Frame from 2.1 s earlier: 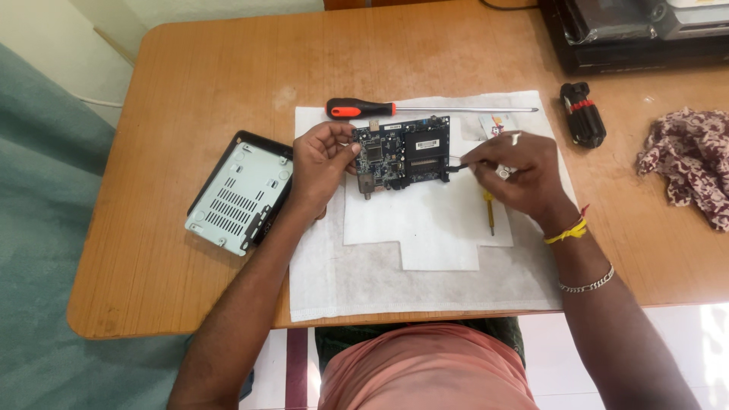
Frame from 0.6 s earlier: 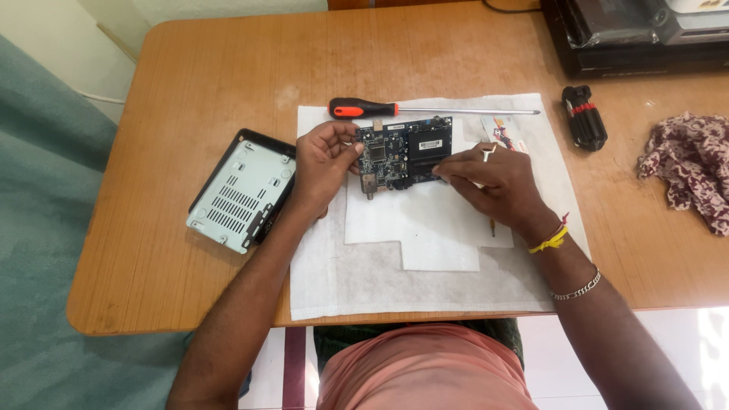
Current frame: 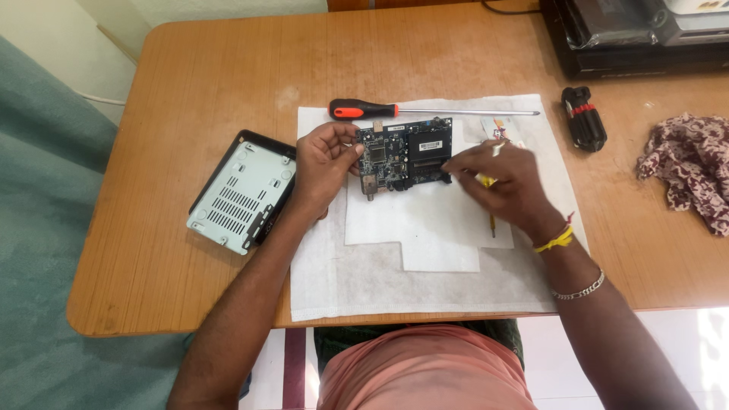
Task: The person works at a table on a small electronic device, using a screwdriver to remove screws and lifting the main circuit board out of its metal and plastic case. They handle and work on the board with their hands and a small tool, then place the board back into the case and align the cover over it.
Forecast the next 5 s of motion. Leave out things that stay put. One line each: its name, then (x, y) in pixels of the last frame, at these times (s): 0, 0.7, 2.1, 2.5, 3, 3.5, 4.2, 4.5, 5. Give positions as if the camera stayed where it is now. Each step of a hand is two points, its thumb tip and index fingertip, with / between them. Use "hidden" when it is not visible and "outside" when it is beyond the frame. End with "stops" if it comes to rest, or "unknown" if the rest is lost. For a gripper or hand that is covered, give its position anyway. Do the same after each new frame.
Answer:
small black brush: (447, 173) (459, 174) (465, 153) (474, 146) (475, 142) (473, 122) (422, 126) (433, 128) hidden
right hand: (455, 171)/(449, 169) (471, 171)/(462, 166) (474, 154)/(470, 145) (481, 145)/(476, 135) (483, 140)/(479, 131) (489, 131)/(484, 120) (429, 135)/(421, 126) (439, 132)/(433, 126) (435, 182)/(428, 179)

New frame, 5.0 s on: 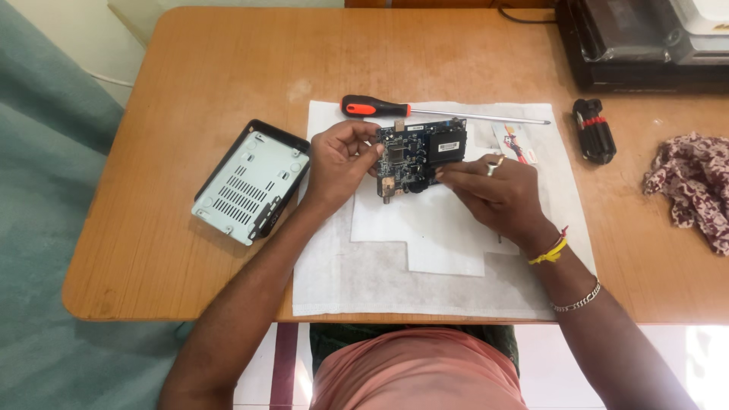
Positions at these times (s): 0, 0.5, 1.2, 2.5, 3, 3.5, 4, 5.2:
dark blue circuit board: (420, 156) (419, 155) (419, 155) (438, 151) (455, 157) (456, 145) (445, 156) (442, 158)
small black brush: hidden hidden (458, 175) (499, 182) hidden hidden hidden hidden
left hand: (381, 147)/(381, 132) (378, 144)/(377, 130) (378, 143)/(377, 129) (385, 148)/(384, 144) (409, 171)/(404, 176) (407, 196)/(376, 93) (410, 208)/(395, 104) (409, 205)/(393, 106)
right hand: (451, 182)/(446, 179) (457, 186)/(449, 182) (468, 181)/(460, 175) (509, 133)/(483, 169) (503, 143)/(493, 158) (507, 139)/(503, 153) (496, 146)/(495, 159) (493, 152)/(484, 157)

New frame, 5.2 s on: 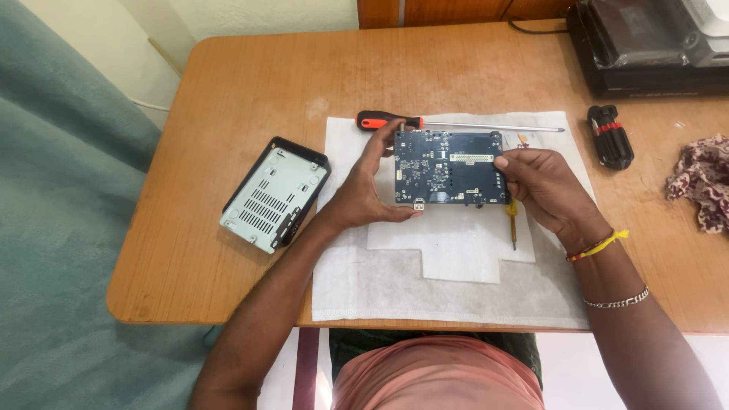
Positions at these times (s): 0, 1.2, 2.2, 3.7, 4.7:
dark blue circuit board: (450, 169) (438, 186) stops
small black brush: hidden (474, 165) (433, 134) (461, 126) (477, 140)
left hand: (418, 215)/(400, 120) (408, 227)/(409, 133) stops
right hand: (501, 161)/(493, 166) (475, 173)/(474, 133) (446, 142)/(444, 128) (470, 136)/(466, 125) (483, 147)/(481, 140)

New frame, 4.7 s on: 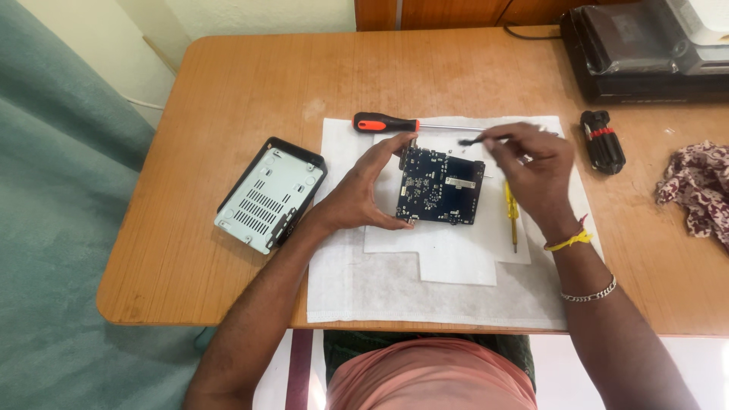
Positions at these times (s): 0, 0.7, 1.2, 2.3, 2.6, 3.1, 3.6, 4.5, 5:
small black brush: (478, 140) (452, 199) (443, 188) (442, 152) (433, 191) (455, 126) (464, 131) (514, 148) (505, 152)
right hand: (484, 148)/(482, 140) (447, 204)/(443, 198) (440, 192)/(437, 185) (445, 157)/(442, 151) (440, 185)/(436, 180) (456, 128)/(454, 115) (468, 131)/(465, 121) (513, 143)/(511, 136) (505, 153)/(503, 148)

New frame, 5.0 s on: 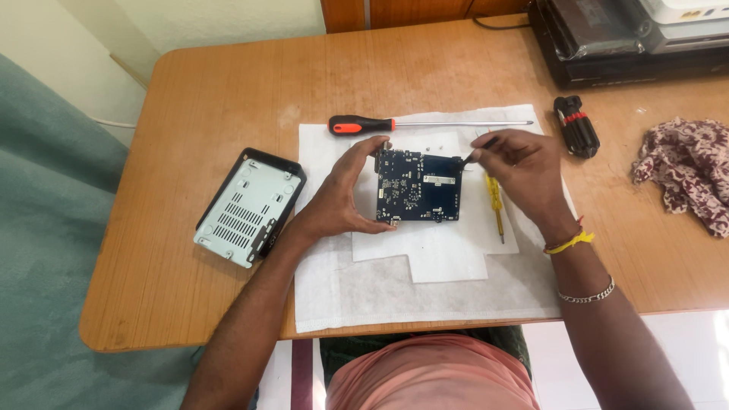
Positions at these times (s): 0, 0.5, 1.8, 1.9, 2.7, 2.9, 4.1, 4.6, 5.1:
small black brush: (478, 151) (476, 151) (481, 152) (477, 161) (468, 210) (462, 211) (428, 181) (426, 209) (412, 197)
right hand: (478, 152)/(476, 147) (471, 153)/(471, 144) (481, 154)/(478, 147) (479, 156)/(476, 149) (479, 209)/(471, 203) (472, 211)/(465, 205) (438, 186)/(433, 182) (430, 207)/(423, 202) (425, 199)/(417, 194)

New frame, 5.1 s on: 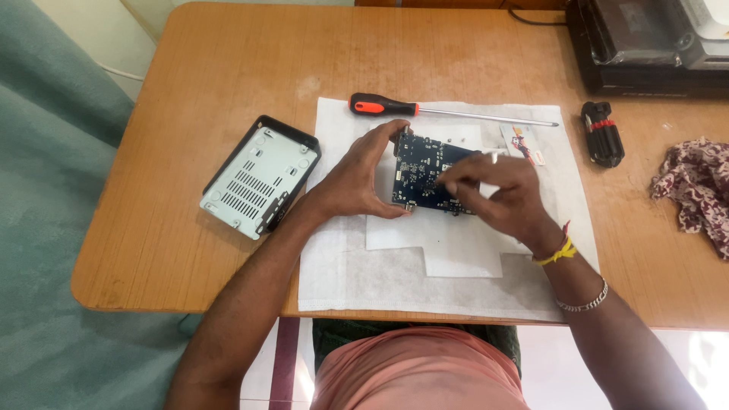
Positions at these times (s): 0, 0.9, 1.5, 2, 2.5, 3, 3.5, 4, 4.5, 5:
small black brush: (439, 183) (422, 193) (473, 206) (489, 199) (470, 153) (454, 166) (482, 153) (498, 155) (460, 146) (451, 125)
right hand: (451, 186)/(445, 180) (428, 198)/(421, 191) (485, 207)/(476, 198) (501, 206)/(493, 198) (474, 153)/(468, 148) (465, 164)/(458, 158) (484, 156)/(482, 150) (497, 154)/(491, 146) (473, 142)/(467, 135) (454, 127)/(446, 120)

